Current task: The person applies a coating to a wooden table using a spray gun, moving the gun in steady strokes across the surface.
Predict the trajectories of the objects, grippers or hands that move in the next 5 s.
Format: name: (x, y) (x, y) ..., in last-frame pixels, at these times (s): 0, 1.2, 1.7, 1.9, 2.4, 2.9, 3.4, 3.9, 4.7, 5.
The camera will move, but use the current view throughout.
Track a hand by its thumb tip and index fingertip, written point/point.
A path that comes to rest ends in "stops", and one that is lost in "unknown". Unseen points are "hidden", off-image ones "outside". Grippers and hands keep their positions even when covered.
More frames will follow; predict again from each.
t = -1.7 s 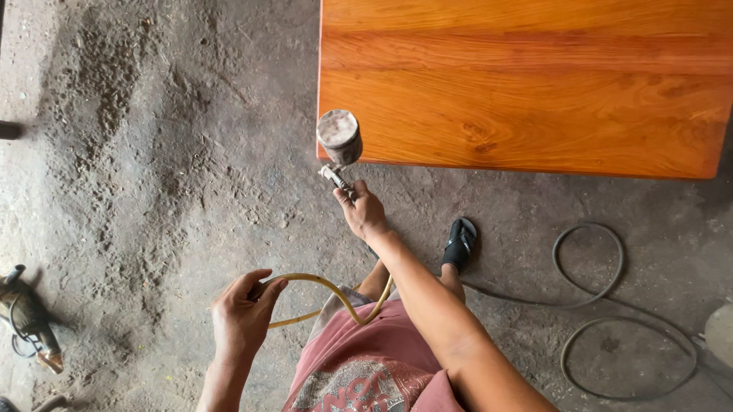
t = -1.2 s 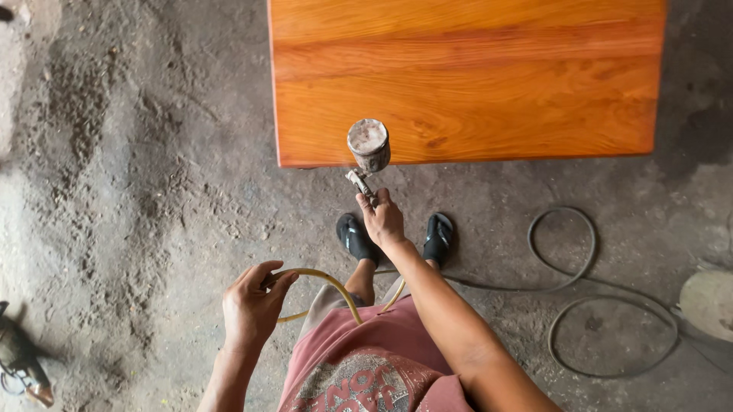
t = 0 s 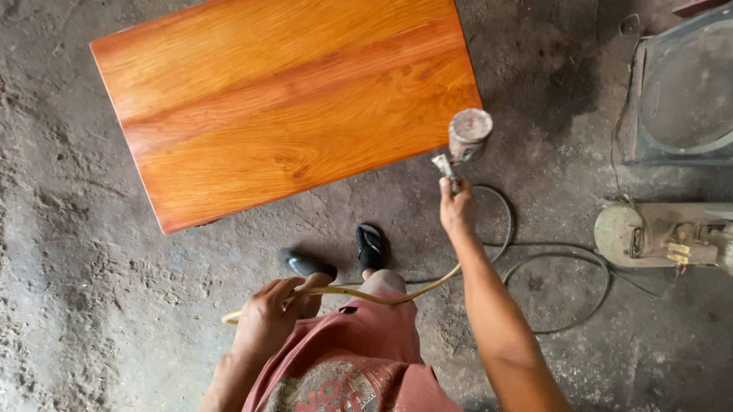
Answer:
paint spray gun with metal cup: (462, 147) outside outside outside outside outside (165, 102) (128, 128) (119, 130) (79, 143)
long yellow air hose: (344, 291) outside outside outside outside outside (48, 382) (53, 338) (41, 342) (32, 348)
left hand: (301, 298)/(299, 282) outside outside outside outside outside outside/(6, 399) (26, 359)/(24, 357) (19, 362)/(14, 359) (11, 371)/(5, 368)
right hand: (443, 179)/(453, 182) outside outside outside outside outside/(50, 404) (179, 153)/(203, 162) (142, 167)/(173, 173) (132, 172)/(169, 176) (99, 185)/(135, 182)

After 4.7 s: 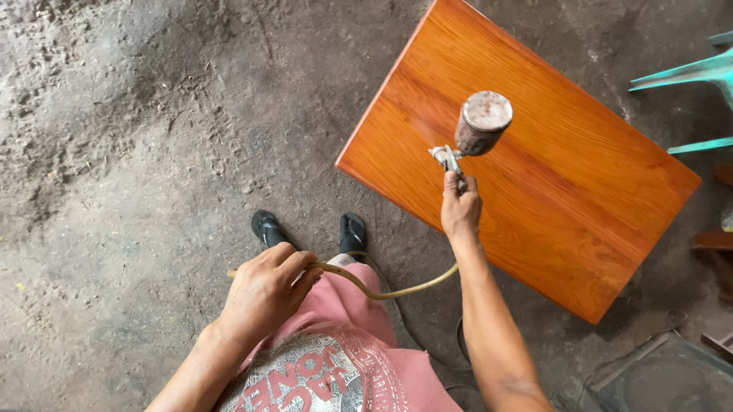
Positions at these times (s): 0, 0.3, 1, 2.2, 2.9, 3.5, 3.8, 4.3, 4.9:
paint spray gun with metal cup: (473, 137) (438, 113) (466, 94) (395, 200) (377, 210) (418, 266) (396, 242) (502, 304) (599, 364)
long yellow air hose: (348, 276) (337, 274) (341, 252) (341, 294) (266, 318) (235, 312) (269, 327) (384, 373) (470, 381)
left hand: (317, 273)/(310, 264) (304, 274)/(299, 265) (307, 249)/(300, 241) (313, 283)/(305, 275) (235, 300)/(231, 289) (200, 295)/(198, 284) (241, 307)/(241, 295) (361, 345)/(364, 338) (447, 361)/(455, 351)
right hand: (449, 172)/(452, 188) (419, 154)/(425, 166) (442, 132)/(441, 149) (389, 243)/(402, 243) (357, 255)/(368, 258) (378, 279)/(380, 284) (362, 270)/(366, 275) (467, 316)/(461, 322) (566, 365)/(556, 364)

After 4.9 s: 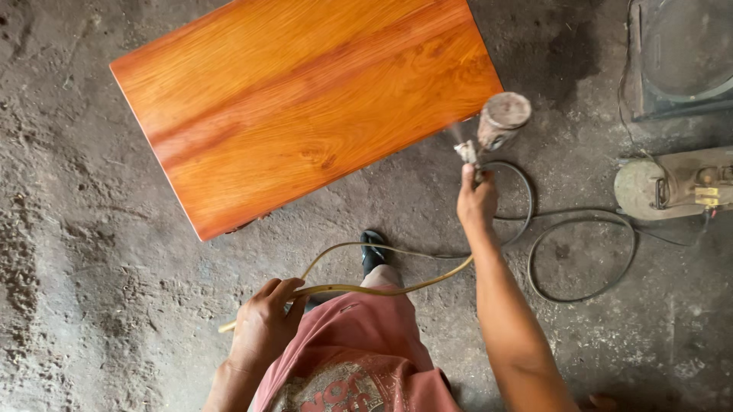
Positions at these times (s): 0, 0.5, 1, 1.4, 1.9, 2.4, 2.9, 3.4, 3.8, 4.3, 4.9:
paint spray gun with metal cup: (491, 134) (518, 107) (369, 181) (242, 230) (240, 221) (377, 163) (506, 104) (481, 109) (306, 179) (200, 222) (332, 166)
long yellow air hose: (346, 287) (346, 275) (234, 328) (165, 374) (180, 364) (266, 315) (351, 265) (322, 266) (231, 314) (180, 352) (241, 305)
left hand: (302, 298)/(300, 285) (298, 294)/(293, 284) (192, 342)/(183, 335) (129, 390)/(122, 384) (145, 378)/(138, 372) (225, 326)/(217, 318) (306, 280)/(301, 274) (279, 282)/(272, 275) (189, 332)/(179, 326) (140, 371)/(133, 364) (200, 316)/(191, 309)
right hand: (468, 167)/(475, 172) (490, 138)/(498, 145) (350, 215)/(365, 220) (235, 269)/(256, 269) (234, 260)/(255, 260) (362, 201)/(377, 206) (478, 136)/(489, 143) (454, 139)/(463, 146) (299, 216)/(316, 218) (204, 262)/(224, 260) (321, 203)/(337, 208)

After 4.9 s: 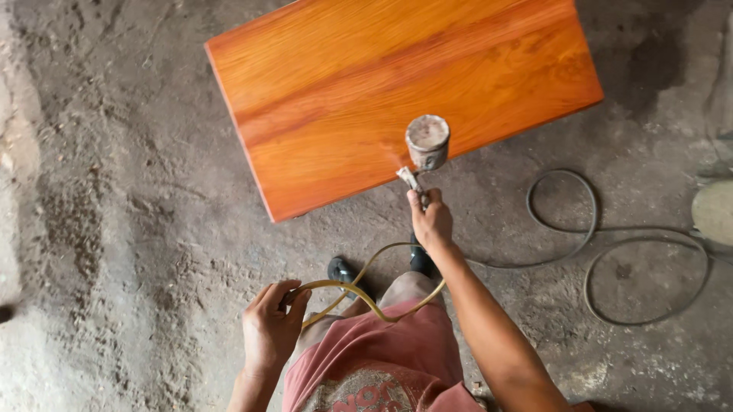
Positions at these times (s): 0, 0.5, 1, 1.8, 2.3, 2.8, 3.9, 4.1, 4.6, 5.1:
paint spray gun with metal cup: (424, 154) (597, 101) (598, 90) (348, 264) outside outside (286, 288) (287, 281) (243, 282) (231, 284)
long yellow air hose: (344, 285) (452, 244) (446, 235) (249, 315) outside outside (198, 356) (198, 355) (169, 334) (148, 323)
left hand: (305, 291)/(296, 284) (406, 251)/(401, 243) (400, 246)/(394, 238) (220, 317)/(213, 307) (169, 411)/(165, 397) outside (166, 366)/(166, 359) (171, 362)/(171, 354) (143, 339)/(144, 332) (125, 324)/(128, 318)
right hand: (410, 191)/(423, 198) (565, 134)/(570, 142) (563, 122)/(569, 131) (340, 319)/(352, 296) outside outside (263, 310)/(278, 307) (266, 306)/(279, 305) (218, 301)/(237, 298) (203, 297)/(224, 297)

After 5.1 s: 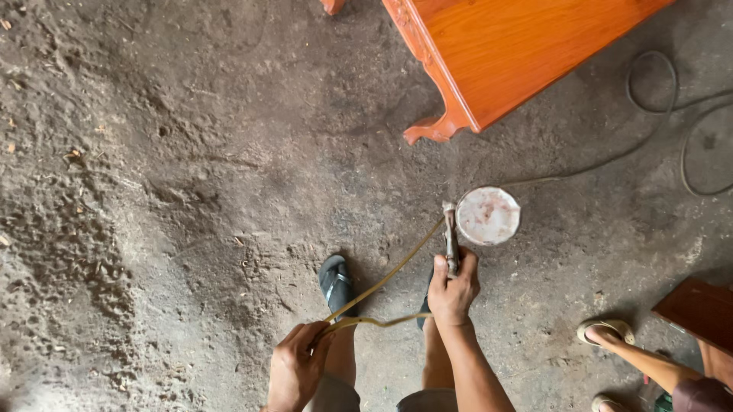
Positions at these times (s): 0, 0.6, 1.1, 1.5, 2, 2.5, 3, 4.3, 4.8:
paint spray gun with metal cup: (476, 223) (467, 236) (490, 276) (459, 160) (474, 219) outside outside outside outside
long yellow air hose: (364, 320) (368, 311) (368, 334) (345, 308) (350, 344) outside outside outside outside
left hand: (330, 334)/(327, 324) (331, 327)/(328, 315) (339, 339)/(334, 325) (316, 330)/(310, 318) (313, 351)/(308, 337) outside outside outside outside
right hand: (438, 255)/(457, 249) (432, 263)/(463, 243) (453, 309)/(472, 285) (418, 204)/(431, 198) (452, 273)/(459, 252) outside outside outside outside

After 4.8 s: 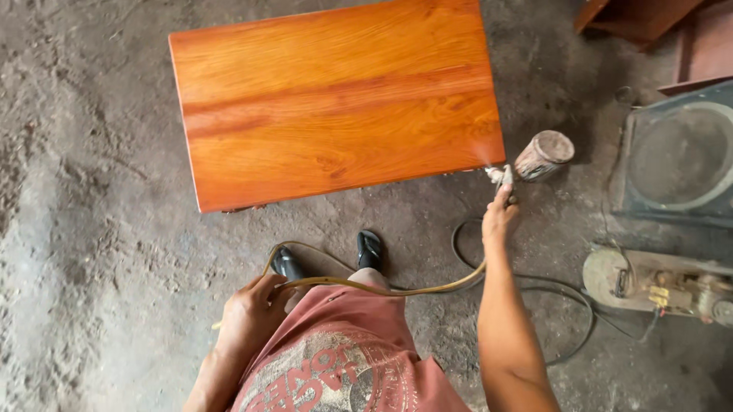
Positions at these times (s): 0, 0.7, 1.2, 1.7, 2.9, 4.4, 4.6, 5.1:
paint spray gun with metal cup: (530, 165) (289, 154) (252, 171) (294, 160) (482, 140) (298, 135) (232, 145) (296, 128)
long yellow air hose: (338, 282) (230, 299) (189, 317) (206, 309) (356, 259) (246, 271) (215, 283) (245, 267)
left hand: (290, 288)/(283, 280) (196, 320)/(185, 315) (153, 338)/(143, 332) (176, 330)/(167, 326) (317, 269)/(316, 257) (217, 290)/(208, 288) (190, 306)/(179, 303) (215, 287)/(209, 282)
right hand: (506, 185)/(496, 195) (289, 189)/(305, 196) (253, 209)/(269, 204) (287, 195)/(303, 197) (463, 168)/(472, 175) (299, 171)/(314, 175) (240, 182)/(259, 184) (294, 166)/(312, 172)

